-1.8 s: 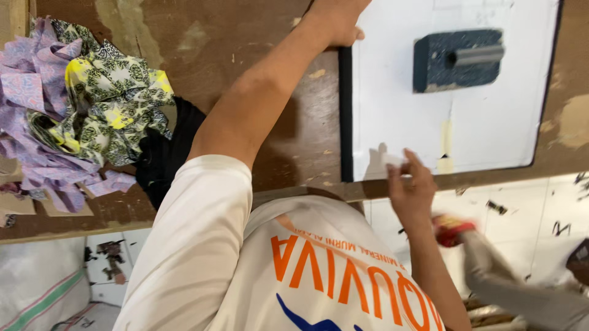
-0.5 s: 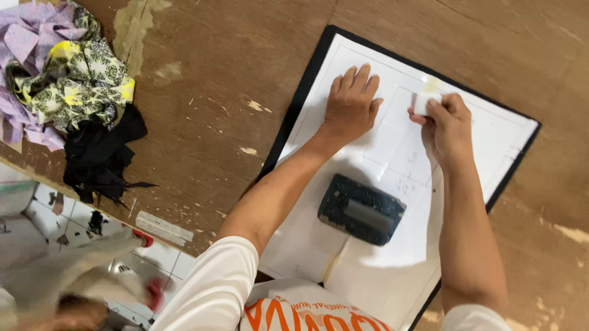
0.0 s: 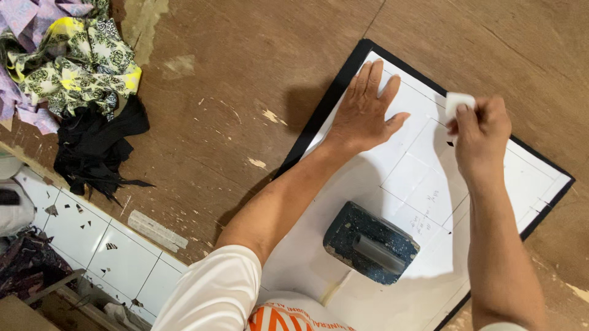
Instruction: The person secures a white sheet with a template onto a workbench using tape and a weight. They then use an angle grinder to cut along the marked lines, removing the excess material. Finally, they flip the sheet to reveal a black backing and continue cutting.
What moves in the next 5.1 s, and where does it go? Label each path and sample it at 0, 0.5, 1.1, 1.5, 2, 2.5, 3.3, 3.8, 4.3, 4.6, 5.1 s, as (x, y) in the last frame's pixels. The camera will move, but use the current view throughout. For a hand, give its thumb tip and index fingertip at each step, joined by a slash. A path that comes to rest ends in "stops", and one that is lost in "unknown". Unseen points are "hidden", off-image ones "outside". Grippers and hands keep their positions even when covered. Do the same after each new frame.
white tailor's chalk: (459, 105) (387, 51) (372, 47) (421, 82) (444, 100) (470, 111) (492, 135) (505, 146) (546, 169) (564, 177) (545, 260)
left hand: (405, 117)/(397, 77) (404, 118)/(395, 74) (399, 115)/(390, 68) (398, 116)/(398, 86) (408, 130)/(432, 127) (429, 147)/(438, 144) (440, 154)/(471, 151) (480, 187)/(513, 186) (494, 188)/(532, 186) (497, 183)/(537, 184) (488, 189)/(528, 189)
right hand: (461, 104)/(466, 109) (398, 56)/(393, 48) (380, 55)/(379, 47) (428, 89)/(426, 83) (452, 106)/(449, 100) (477, 116)/(477, 111) (498, 139)/(496, 134) (512, 157)/(512, 142) (554, 185)/(556, 171) (578, 193)/(575, 178) (546, 266)/(548, 268)

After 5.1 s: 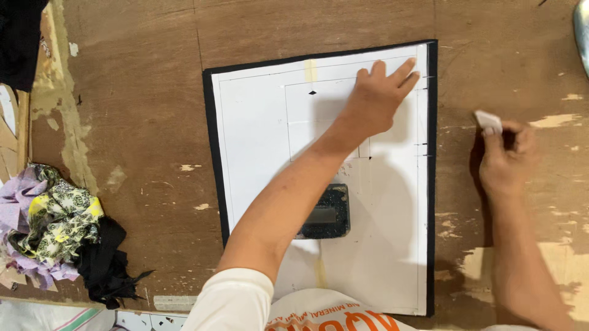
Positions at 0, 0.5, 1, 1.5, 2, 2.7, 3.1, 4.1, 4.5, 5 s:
white tailor's chalk: (489, 121) (471, 153) (455, 263) outside outside (324, 311) (320, 319) (231, 276) (62, 256) outside
left hand: (383, 98)/(412, 74) (270, 210)/(282, 199) (297, 293)/(303, 275) (308, 294)/(315, 281) (300, 289)/(319, 289) (247, 303)/(247, 289) (226, 315)/(223, 307) (224, 287)/(223, 279) (65, 264)/(72, 257) outside
right hand: (493, 126)/(497, 126) (472, 161)/(477, 162) (451, 269)/(457, 271) outside outside (329, 315)/(326, 306) (320, 325)/(324, 321) (248, 277)/(244, 267) (197, 261)/(197, 255) (221, 247)/(227, 245)

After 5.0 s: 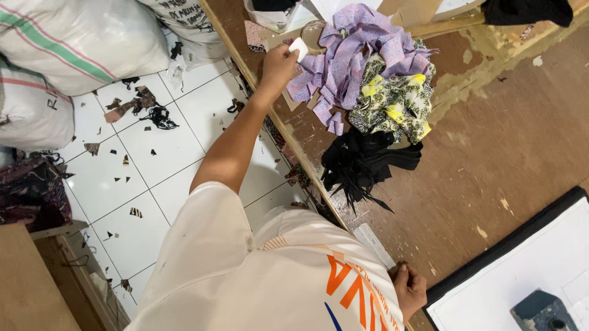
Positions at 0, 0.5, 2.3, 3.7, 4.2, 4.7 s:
white tailor's chalk: (298, 49) (306, 32) hidden hidden hidden hidden
left hand: (301, 46)/(300, 53) (312, 28)/(304, 36) (345, 277)/(346, 272) unknown
right hand: (405, 268)/(405, 269) (401, 267)/(402, 271) outside outside outside outside

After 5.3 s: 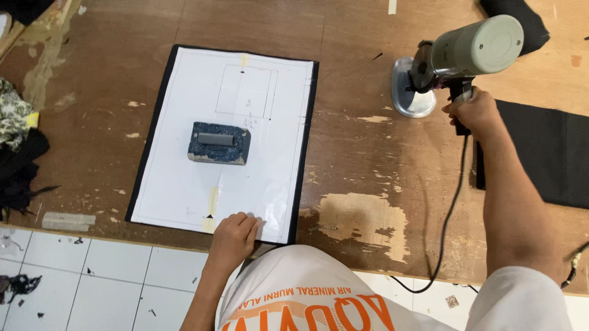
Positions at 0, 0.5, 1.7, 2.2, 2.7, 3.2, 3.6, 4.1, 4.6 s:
gray-green electric rotary fabric cutter: (458, 60) (460, 90) (420, 217) (390, 281) (372, 308) outside outside outside (323, 327)
left hand: (257, 223)/(254, 223) (257, 218)/(254, 219) (280, 231)/(283, 225) (275, 247)/(272, 246) (277, 239)/(275, 243) (279, 250)/(273, 249) (272, 247)/(275, 250) (280, 252)/(286, 251) (277, 260)/(285, 253)
right hand: (446, 107)/(458, 102) (438, 142)/(446, 124) (387, 249)/(403, 248) (352, 315)/(363, 312) outside outside outside outside outside

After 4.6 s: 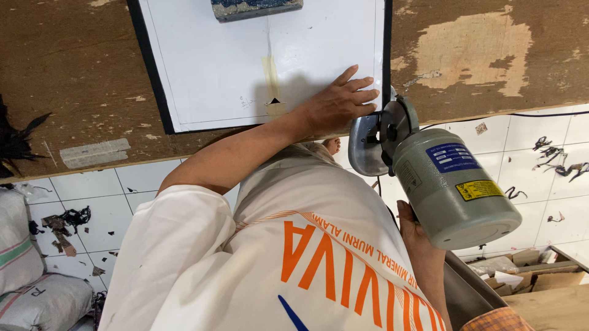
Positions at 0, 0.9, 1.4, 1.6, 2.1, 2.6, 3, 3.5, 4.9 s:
gray-green electric rotary fabric cutter: (438, 175) (440, 160) (444, 154) (445, 147) (453, 124) (456, 112) (460, 100) (470, 60) outside
left hand: (362, 122)/(371, 111) (358, 118)/(373, 111) (363, 91)/(369, 75) (364, 91)/(371, 76) (366, 93)/(373, 76) (366, 50)/(373, 41) (367, 50)/(372, 36) (369, 49)/(372, 42) outside
right hand: (401, 205)/(403, 216) (400, 189)/(402, 200) (400, 186)/(403, 199) (401, 179)/(405, 186) (407, 160)/(412, 162) (412, 153)/(416, 152) (414, 143)/(415, 144) (422, 109)/(422, 104) (429, 56)/(430, 65)

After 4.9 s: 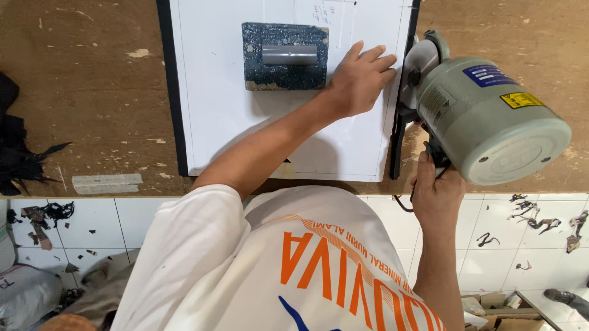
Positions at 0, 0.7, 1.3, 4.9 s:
gray-green electric rotary fabric cutter: (479, 110) (489, 80) (498, 63) outside
left hand: (380, 78)/(392, 68) (388, 50)/(398, 31) (393, 5)/(400, 0) unknown
right hand: (425, 155)/(425, 160) (433, 132)/(433, 133) (439, 117)/(440, 117) outside

